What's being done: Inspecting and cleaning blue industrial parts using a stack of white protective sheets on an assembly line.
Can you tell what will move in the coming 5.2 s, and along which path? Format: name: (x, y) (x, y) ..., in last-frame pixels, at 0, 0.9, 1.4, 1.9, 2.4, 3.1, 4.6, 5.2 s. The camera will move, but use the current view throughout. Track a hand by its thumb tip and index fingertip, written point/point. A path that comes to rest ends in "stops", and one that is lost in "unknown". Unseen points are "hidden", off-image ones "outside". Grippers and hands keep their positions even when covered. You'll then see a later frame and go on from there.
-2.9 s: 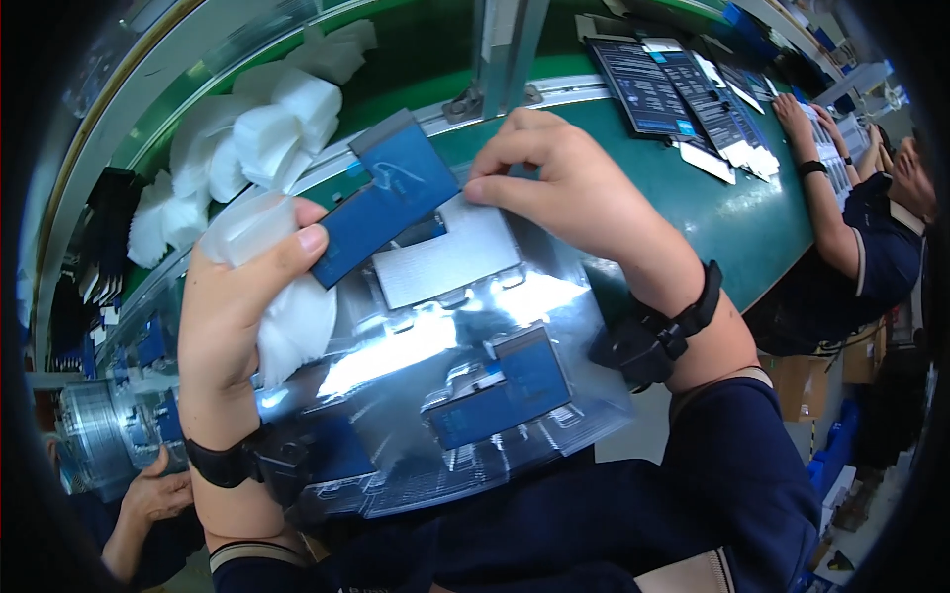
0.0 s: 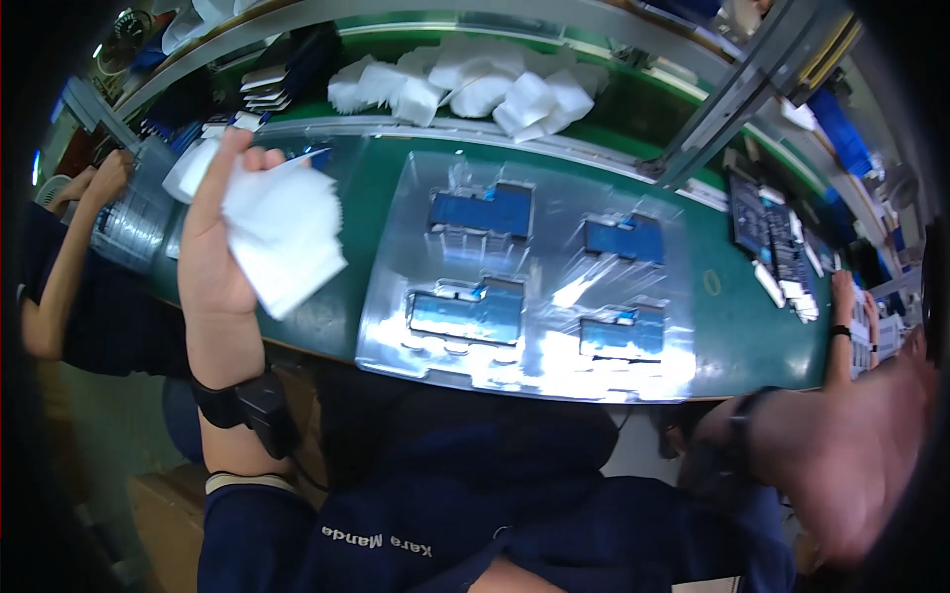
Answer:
stack of white protective sheets: (275, 230) (443, 126) (426, 137) (480, 154) (511, 171) (510, 149) (178, 211) (116, 218)
clear plastic parts tray: hidden (263, 197) (263, 197) (263, 197) (263, 197) (263, 197) (262, 217) (255, 193)
blue L-shaped part: hidden hidden (235, 155) (235, 155) (235, 155) (235, 155) (229, 167) (216, 140)
blue L-shaped part: hidden hidden (206, 211) (206, 211) (206, 211) (206, 211) (209, 224) (184, 207)
blue L-shaped part: hidden hidden (270, 222) (270, 222) (270, 222) (270, 222) (289, 230) (302, 204)
left hand: (227, 143)/(249, 136) (441, 88)/(431, 54) (438, 110)/(435, 83) (500, 148)/(500, 119) (530, 205)/(502, 105) (550, 204)/(544, 172) (182, 218)/(177, 221) (124, 213)/(134, 215)

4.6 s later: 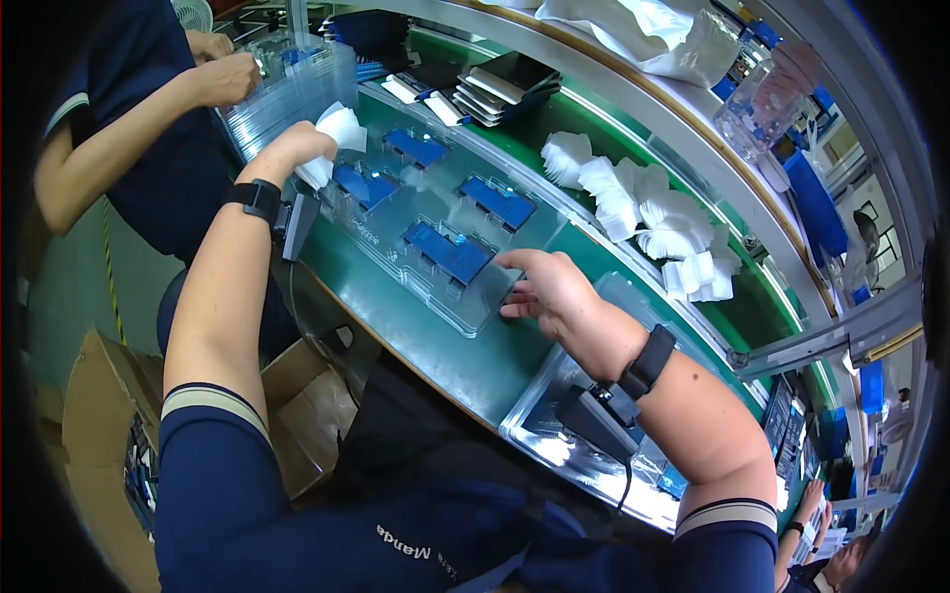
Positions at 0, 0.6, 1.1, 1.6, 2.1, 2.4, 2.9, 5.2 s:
stack of white protective sheets: (330, 144) (287, 107) (509, 345) (537, 381) (549, 370) (582, 327) (574, 318) (535, 307)
clear plastic parts tray: (420, 218) (465, 212) (650, 404) (645, 409) (638, 407) (659, 388) (667, 394) (651, 378)
blue L-shaped part: (416, 147) (457, 129) (648, 323) (654, 335) (654, 332) (669, 323) (671, 328) hidden
blue L-shaped part: (364, 185) (387, 168) (599, 390) (606, 409) (609, 407) (642, 383) (659, 384) (640, 358)
blue L-shaped part: (448, 252) (522, 266) (684, 466) (681, 469) (687, 467) (721, 449) (744, 438) (727, 360)
left hand: (333, 155)/(319, 151) (304, 111)/(306, 120) (527, 353)/(519, 315) (546, 407)/(547, 371) (560, 399)/(559, 350) (602, 343)/(582, 327) (586, 305)/(577, 323) (548, 294)/(554, 311)
right hand: (499, 255)/(507, 271) (592, 305)/(597, 293) (721, 482)/(731, 458) (713, 485)/(716, 464) (715, 483)/(720, 472) (754, 461)/(748, 459) (792, 453)/(779, 441) (729, 449)/(741, 418)

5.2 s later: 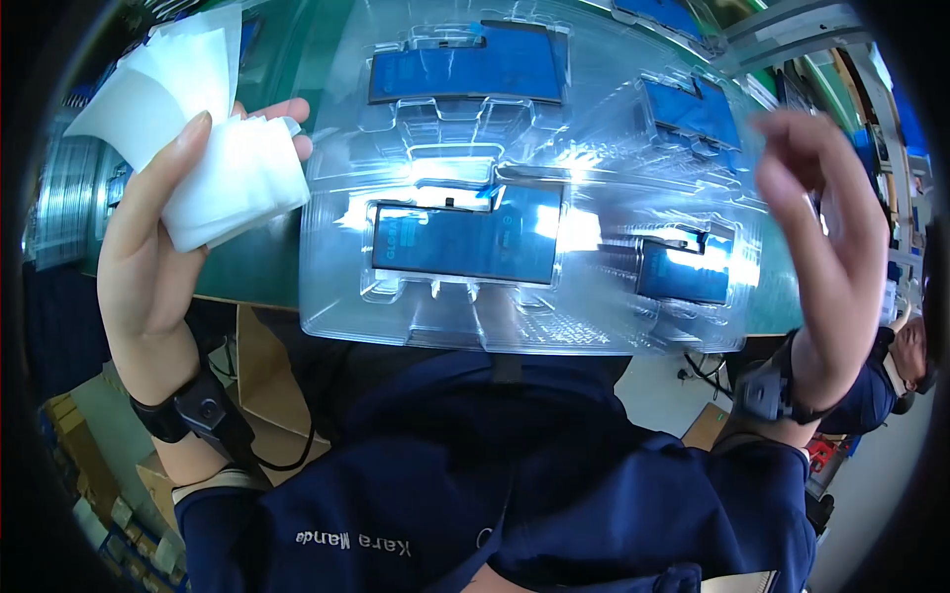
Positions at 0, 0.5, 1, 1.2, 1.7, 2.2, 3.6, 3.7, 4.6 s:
stack of white protective sheets: (200, 141) (234, 186) (256, 371) (251, 384) (143, 234) (121, 219) outside outside outside
clear plastic parts tray: (549, 96) (571, 144) (581, 181) (576, 177) (562, 172) stops
blue L-shaped part: hidden (482, 9) (519, 56) (511, 65) (504, 70) stops
blue L-shaped part: (468, 68) (480, 133) (501, 207) (495, 221) (486, 222) stops
blue L-shaped part: (658, 12) (688, 168) (695, 253) (694, 257) (671, 265) stops
left hand: (184, 118)/(259, 109) (245, 199)/(280, 148) (320, 390)/(303, 314) (313, 410)/(300, 322) (134, 235)/(175, 168) (123, 206)/(149, 167) outside outside outside
right hand: (749, 185)/(746, 116) (739, 226)/(735, 180) (749, 306)/(748, 258) (741, 316)/(745, 261) (609, 553)/(552, 556) outside outside outside (582, 8)/(574, 12)

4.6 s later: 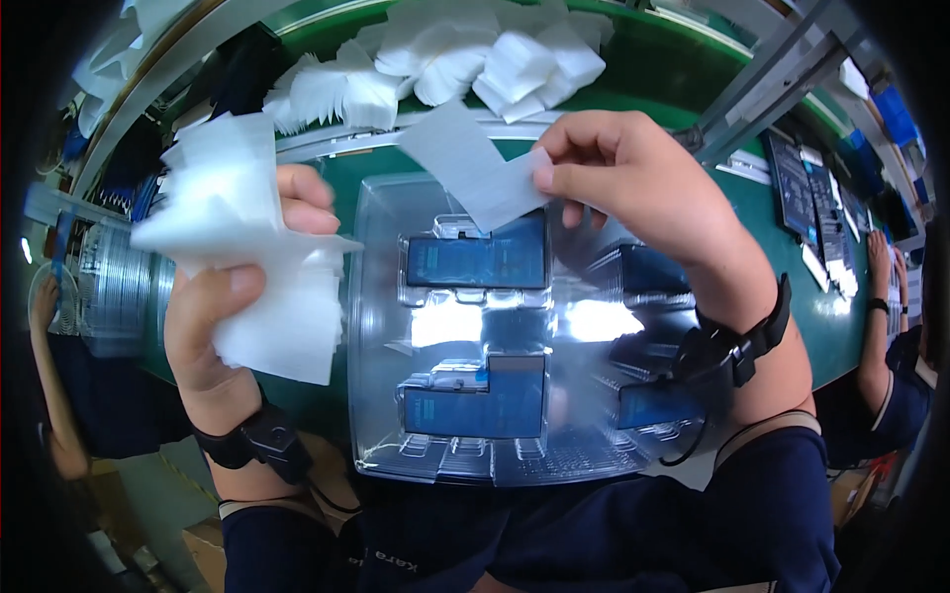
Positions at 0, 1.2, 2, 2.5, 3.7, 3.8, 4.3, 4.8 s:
stack of white protective sheets: (260, 245) (433, 332) (433, 317) (306, 329) (256, 319) (258, 315) (265, 292) (272, 272)
blue L-shaped part: (481, 258) (487, 257) (493, 259) (415, 233) (364, 243) (371, 242) (397, 225) (407, 214)
white L-shaped protective sheet: (475, 170) (499, 164) (501, 167) (513, 185) (479, 256) (482, 257) (494, 261) (488, 264)
left hand: (236, 287)/(311, 200) (379, 339)/(411, 309) (413, 329)/(429, 277) (334, 341)/(319, 269) (288, 323)/(275, 283) (284, 319)/(281, 287) (295, 301)/(280, 256) (297, 286)/(280, 250)
right hand: (542, 180)/(539, 177) (552, 143)/(558, 149) (540, 155)/(543, 143) (542, 166)/(524, 162) (503, 211)/(498, 201) (505, 213)/(493, 200) (534, 206)/(501, 193) (549, 216)/(513, 220)

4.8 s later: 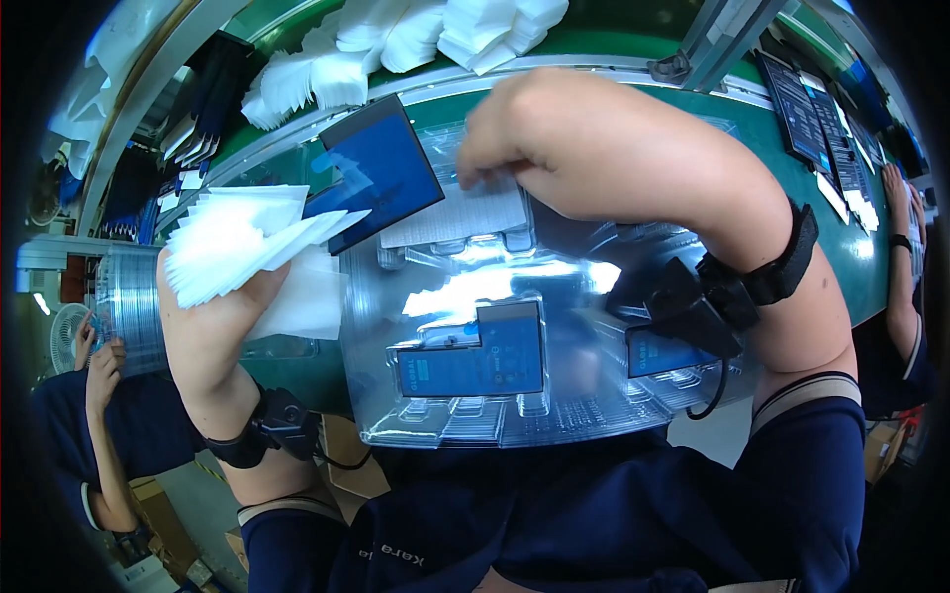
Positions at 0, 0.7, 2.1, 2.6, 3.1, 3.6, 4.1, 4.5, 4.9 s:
stack of white protective sheets: (255, 255) (356, 209) (319, 247) (392, 456) (458, 468) (450, 444) (423, 440) (327, 412) (315, 397)
blue L-shaped part: (374, 175) (457, 186) hidden (448, 201) stops
blue L-shaped part: (473, 362) (473, 362) (473, 362) (473, 362) (476, 364) (486, 366) (486, 362) (413, 328) (406, 315)
white L-shaped protective sheet: (463, 212) (512, 215) hidden hidden hidden hidden hidden hidden hidden
white L-shaped protective sheet: hidden hidden (428, 205) (465, 255) (467, 264) (456, 269) (511, 321) (498, 365) (514, 381)
left hand: (281, 265)/(261, 234) (368, 234)/(381, 203) (286, 251)/(349, 191) (395, 486)/(400, 436) (430, 467)/(428, 433) (435, 448)/(421, 414) (428, 444)/(422, 397) (352, 429)/(332, 375) (336, 426)/(309, 357)
right hand: (524, 154)/(487, 164) (534, 104)/(488, 100) (452, 193)/(452, 198) (542, 229)/(544, 212) (530, 218)/(522, 213) (520, 218)/(514, 205) (517, 295)/(512, 272) (509, 309)/(510, 296) (523, 291)/(498, 270)

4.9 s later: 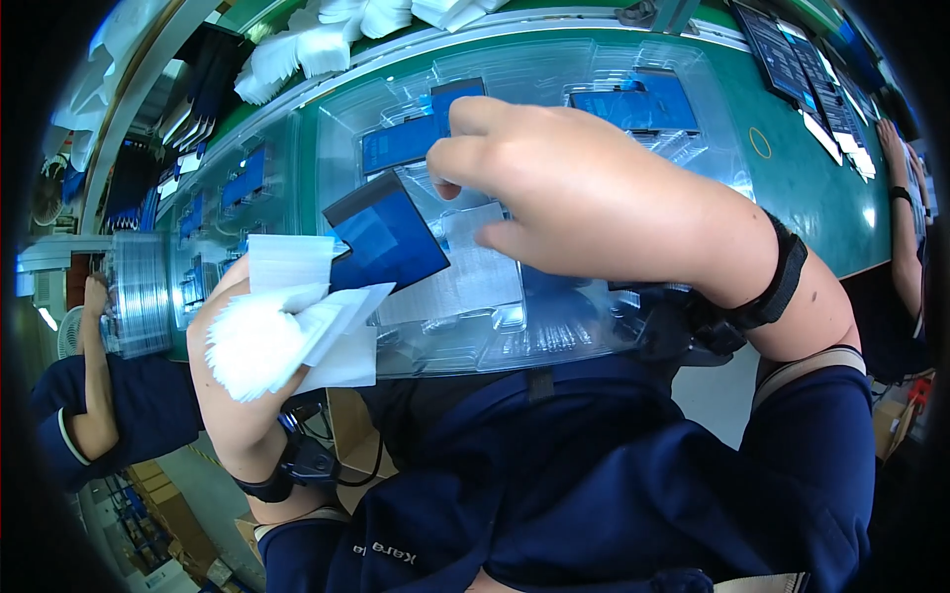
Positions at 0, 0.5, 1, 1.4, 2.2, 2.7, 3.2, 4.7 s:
stack of white protective sheets: (294, 326) (353, 283) (397, 347) (391, 355) (342, 164) (572, 345) (666, 343) (513, 256)
blue L-shaped part: (383, 240) (454, 249) (463, 260) (464, 275) (441, 270) (441, 270) (441, 270) hidden
blue L-shaped part: (642, 260) (642, 260) (642, 260) (642, 260) (642, 260) (642, 260) (700, 247) (645, 181)
white L-shaped protective sheet: hidden hidden hidden hidden (420, 76) (679, 187) (673, 171) (671, 255)
left hand: (313, 353)/(291, 289) (357, 322)/(348, 266) (399, 372)/(397, 305) (388, 376)/(392, 308) (321, 163)/(371, 121) (560, 378)/(607, 306) (618, 355)/(648, 315) (538, 277)/(547, 199)
right hand: (494, 206)/(466, 184) (495, 120)/(481, 114) (491, 131)/(480, 120) (501, 213)/(476, 201) (470, 90)/(464, 122) (715, 174)/(707, 162) (724, 148)/(714, 127) (705, 208)/(692, 199)

